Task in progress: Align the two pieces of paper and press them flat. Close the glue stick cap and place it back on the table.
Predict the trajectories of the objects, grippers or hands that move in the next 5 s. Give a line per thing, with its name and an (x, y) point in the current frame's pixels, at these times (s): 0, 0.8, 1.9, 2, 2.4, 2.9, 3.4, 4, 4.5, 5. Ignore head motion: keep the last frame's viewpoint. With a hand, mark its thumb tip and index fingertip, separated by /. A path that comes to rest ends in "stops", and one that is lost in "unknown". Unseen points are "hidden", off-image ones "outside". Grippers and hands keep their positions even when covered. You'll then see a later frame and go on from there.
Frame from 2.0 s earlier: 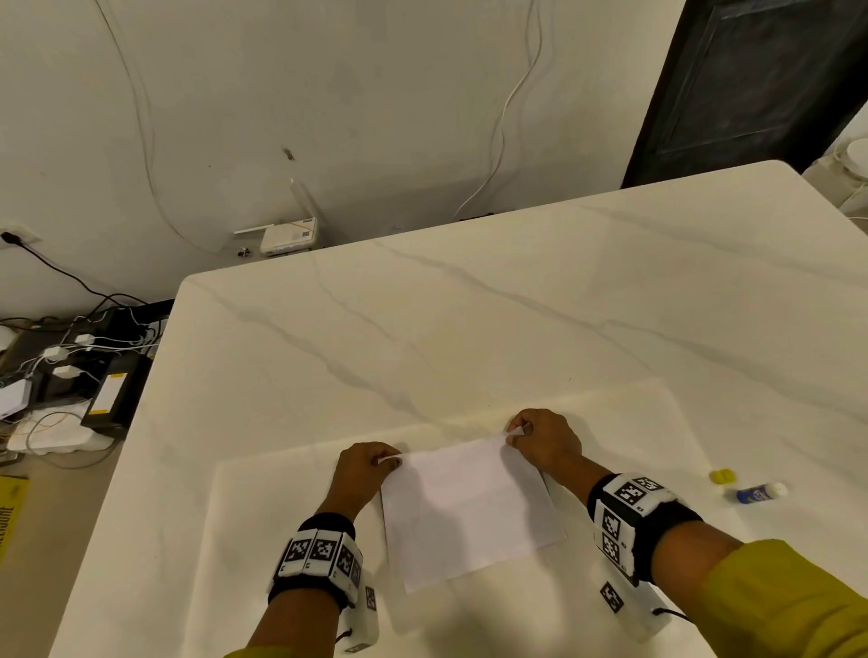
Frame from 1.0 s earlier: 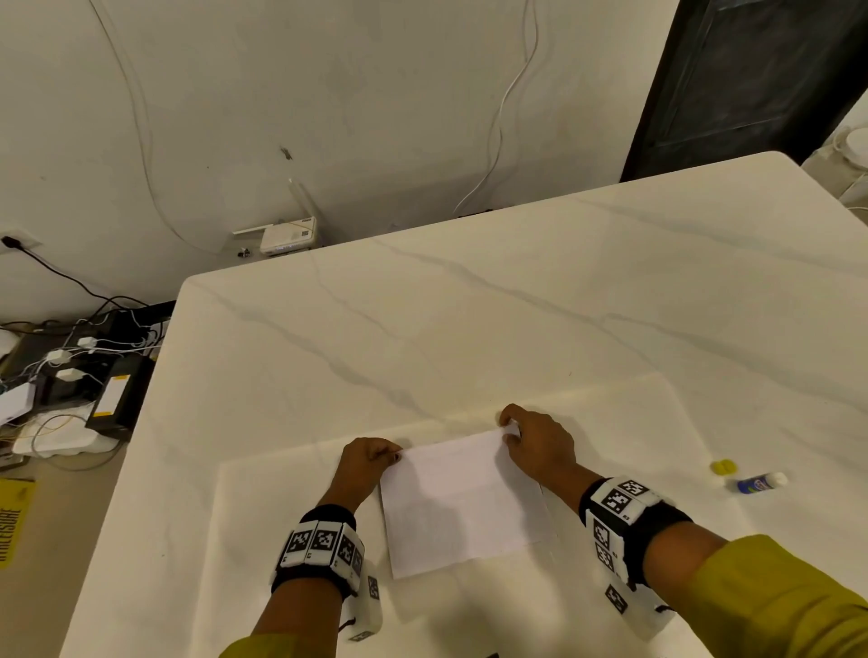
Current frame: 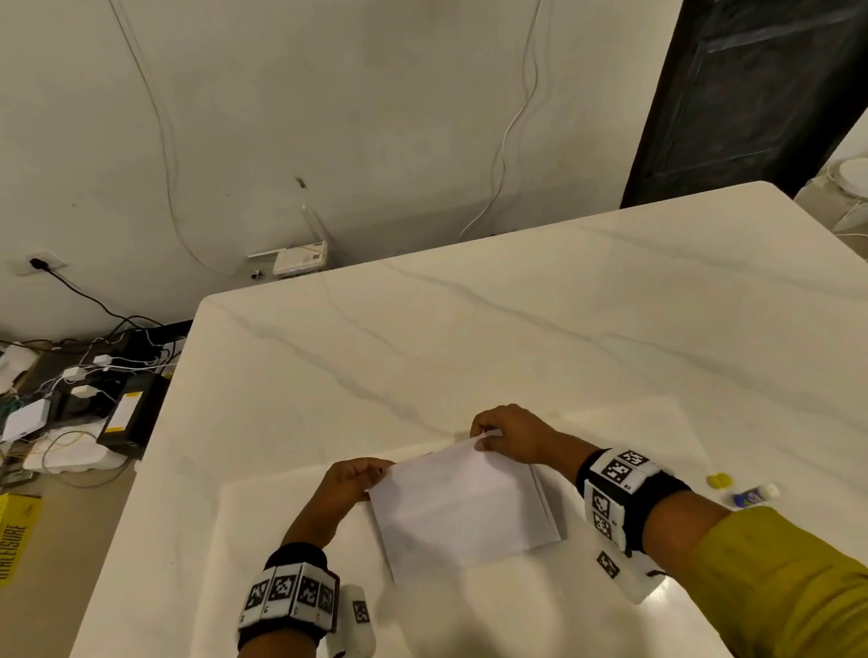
white paper sheets: (464, 505) (498, 499) (525, 516) (529, 512) (529, 530) (498, 478) (480, 479) (500, 491) (515, 511) (513, 521)
blue and white glue stick: (754, 495) (754, 495) (754, 495) (754, 495) (754, 495) (754, 495) (754, 495) (754, 495) (756, 496) (723, 473)
yellow glue stick cap: (719, 480) (719, 480) (719, 480) (719, 480) (719, 480) (719, 480) (719, 480) (719, 480) (719, 480) (697, 469)
left hand: (384, 467)/(396, 469) (458, 405)/(457, 416) (477, 414)/(475, 367) (477, 412)/(484, 386) (457, 414)/(468, 419) (414, 406)/(421, 405) (409, 415)/(390, 391) (482, 548)/(474, 473) (494, 535)/(484, 480) (496, 522)/(482, 484)
right hand: (477, 446)/(474, 442) (494, 398)/(496, 389) (475, 416)/(493, 424) (474, 419)/(488, 424) (508, 431)/(512, 426) (517, 424)/(519, 442) (525, 488)/(525, 480) (592, 472)/(601, 445) (716, 495)/(784, 480) (690, 475)/(694, 473)

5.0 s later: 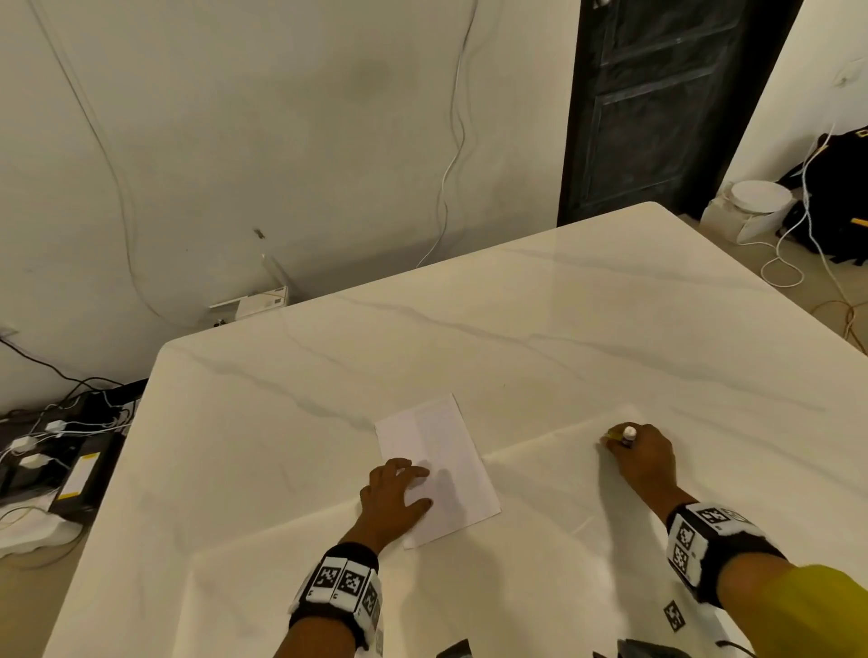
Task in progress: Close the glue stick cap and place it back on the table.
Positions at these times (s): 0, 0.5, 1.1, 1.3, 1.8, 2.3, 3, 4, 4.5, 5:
blue and white glue stick: (629, 436) (469, 403) (443, 393) (437, 392) (424, 382) (420, 374) (416, 372) (404, 381) (398, 373) (399, 375)
yellow glue stick cap: (610, 437) (439, 410) (412, 394) (403, 392) (392, 383) (383, 376) (381, 368) (405, 338) stops
left hand: (439, 501)/(429, 474) (457, 434)/(431, 415) (425, 412)/(419, 385) (422, 408)/(426, 388) (409, 401)/(415, 378) (404, 394)/(402, 369) (399, 389)/(392, 365) (393, 395)/(403, 379) stops
right hand: (604, 442)/(607, 439) (434, 413)/(437, 411) (409, 399)/(408, 393) (404, 394)/(400, 385) (390, 387)/(389, 378) (383, 378)/(383, 371) (380, 368)/(379, 362) (400, 345)/(397, 337) (413, 328)/(400, 324) (401, 339)/(398, 333)

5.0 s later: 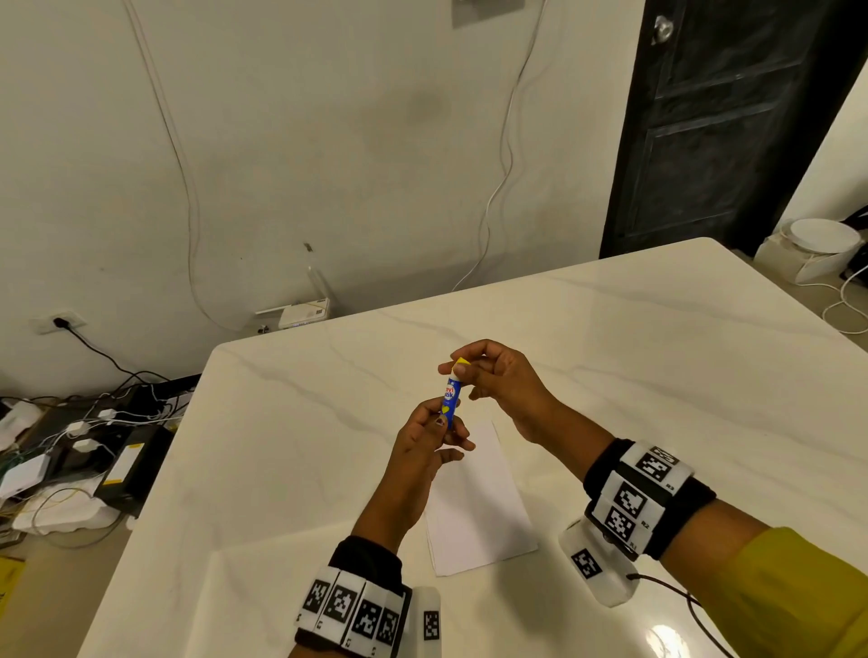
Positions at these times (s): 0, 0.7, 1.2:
blue and white glue stick: (450, 399) (454, 433) (365, 512)
yellow glue stick cap: (461, 364) (437, 411) (351, 510)
left hand: (443, 412)/(456, 401) (466, 434)/(461, 423) (376, 513)/(371, 506)
right hand: (453, 363)/(452, 357) (421, 424)/(442, 415) (505, 361)/(500, 351)

